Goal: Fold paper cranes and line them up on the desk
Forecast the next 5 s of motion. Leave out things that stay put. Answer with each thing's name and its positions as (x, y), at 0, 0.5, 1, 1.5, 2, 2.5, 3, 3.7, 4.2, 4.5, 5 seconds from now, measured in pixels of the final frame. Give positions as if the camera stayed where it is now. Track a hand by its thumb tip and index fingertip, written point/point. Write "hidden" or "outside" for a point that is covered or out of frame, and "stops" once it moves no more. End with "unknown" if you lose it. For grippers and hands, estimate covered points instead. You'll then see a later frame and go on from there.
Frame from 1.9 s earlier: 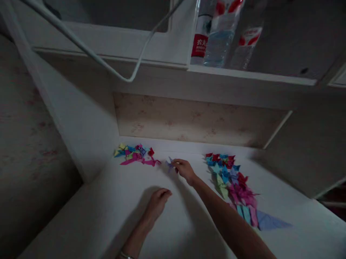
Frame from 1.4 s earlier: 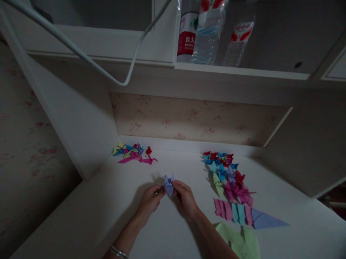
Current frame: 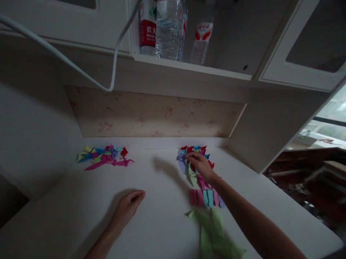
lavender paper crane: (182, 160) (222, 162) (217, 167) stops
magenta paper crane: (123, 163) (123, 163) (123, 163) (123, 163) (123, 163) (123, 163) (123, 163) (123, 163) (123, 163) (130, 160) (156, 169)
left hand: (145, 193)/(146, 195) (147, 193)/(146, 198) (146, 193)/(146, 196) (145, 193)/(146, 197) (144, 193)/(146, 199) (145, 196)/(148, 202) (147, 197)/(148, 202) (132, 162)/(135, 161) unknown
right hand: (186, 157)/(186, 160) (225, 158)/(224, 161) (220, 164)/(219, 166) (220, 163)/(220, 164) (208, 160)/(209, 164) (142, 203)/(140, 214) (143, 203)/(140, 213) (142, 205)/(142, 218) (141, 206)/(140, 218) stops

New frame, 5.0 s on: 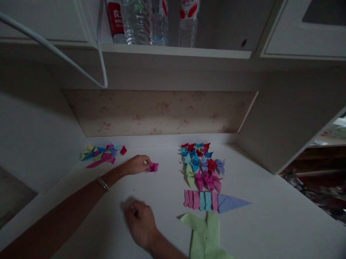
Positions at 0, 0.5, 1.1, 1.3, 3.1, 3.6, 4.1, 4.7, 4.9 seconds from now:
magenta paper crane: (152, 168) (147, 172) (146, 170) (145, 171) (233, 182) (228, 187) (226, 183) stops
left hand: (149, 166)/(149, 167) (147, 164)/(144, 172) (143, 166)/(145, 168) (143, 166)/(145, 168) (229, 174)/(228, 176) (229, 178)/(226, 179) (194, 163)/(193, 169) (133, 191)/(129, 201) (132, 191)/(129, 200)

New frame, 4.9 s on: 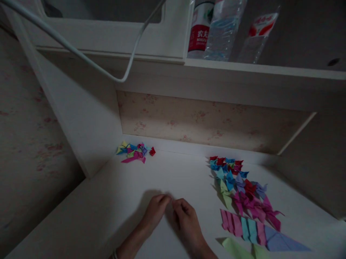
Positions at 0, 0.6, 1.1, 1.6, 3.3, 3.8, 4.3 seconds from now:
small red paper crane: (152, 152) (152, 151) (159, 154) (190, 164) (244, 164) (247, 165) (247, 165)
left hand: (170, 197)/(168, 205) (172, 198)/(172, 210) (173, 199)/(173, 210) (176, 198)/(170, 208) unknown
right hand: (175, 200)/(174, 211) (151, 159)/(152, 155) (158, 158)/(158, 158) (198, 170)/(192, 166) (247, 161)/(250, 162) (251, 160)/(249, 159) (228, 181)/(224, 184)

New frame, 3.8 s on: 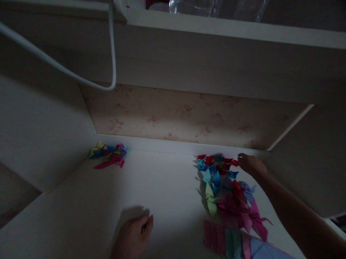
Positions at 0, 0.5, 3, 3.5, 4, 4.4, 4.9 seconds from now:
small pink paper crane: hidden hidden hidden hidden hidden (134, 183) (155, 224)
left hand: (152, 218)/(149, 232) (152, 223)/(146, 240) (118, 165)/(120, 166) (118, 164)/(120, 165) unknown
right hand: (240, 160)/(238, 158) (209, 198)/(206, 200) (151, 230)/(146, 232) (152, 228)/(146, 231) (152, 228)/(146, 229) (153, 229)/(151, 225) (161, 223)/(157, 226)

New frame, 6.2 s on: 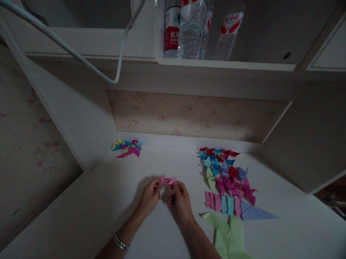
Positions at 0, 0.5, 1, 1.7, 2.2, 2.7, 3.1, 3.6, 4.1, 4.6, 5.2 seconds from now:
small pink paper crane: (169, 181) (168, 181) (169, 181) (169, 180) (169, 181) (168, 181) (171, 182) (193, 173) (230, 154) hidden hidden
left hand: (163, 182)/(164, 185) (163, 182)/(164, 184) (165, 182)/(165, 185) (164, 182)/(164, 183) (164, 182)/(165, 184) (163, 181)/(163, 182) (165, 181)/(165, 180) (186, 168)/(186, 172) (225, 152)/(224, 153) (234, 151)/(231, 150) (235, 150)/(233, 152)

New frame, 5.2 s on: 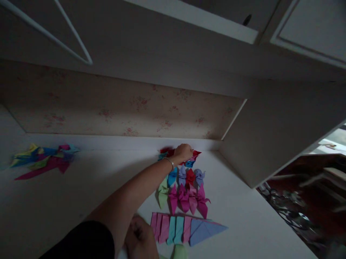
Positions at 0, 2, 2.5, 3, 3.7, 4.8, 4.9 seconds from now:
small lavender paper crane: (68, 156) (68, 156) (68, 156) (74, 172) (90, 213) (84, 222) (84, 221)
left hand: (192, 153)/(191, 154) (65, 232)/(43, 254) (64, 233)/(47, 253) (63, 232)/(51, 251) (54, 229)/(59, 238) (56, 238)/(67, 236) (56, 237)/(69, 235)
right hand: (123, 225)/(119, 229) (52, 174)/(57, 165) (59, 174)/(66, 166) unknown

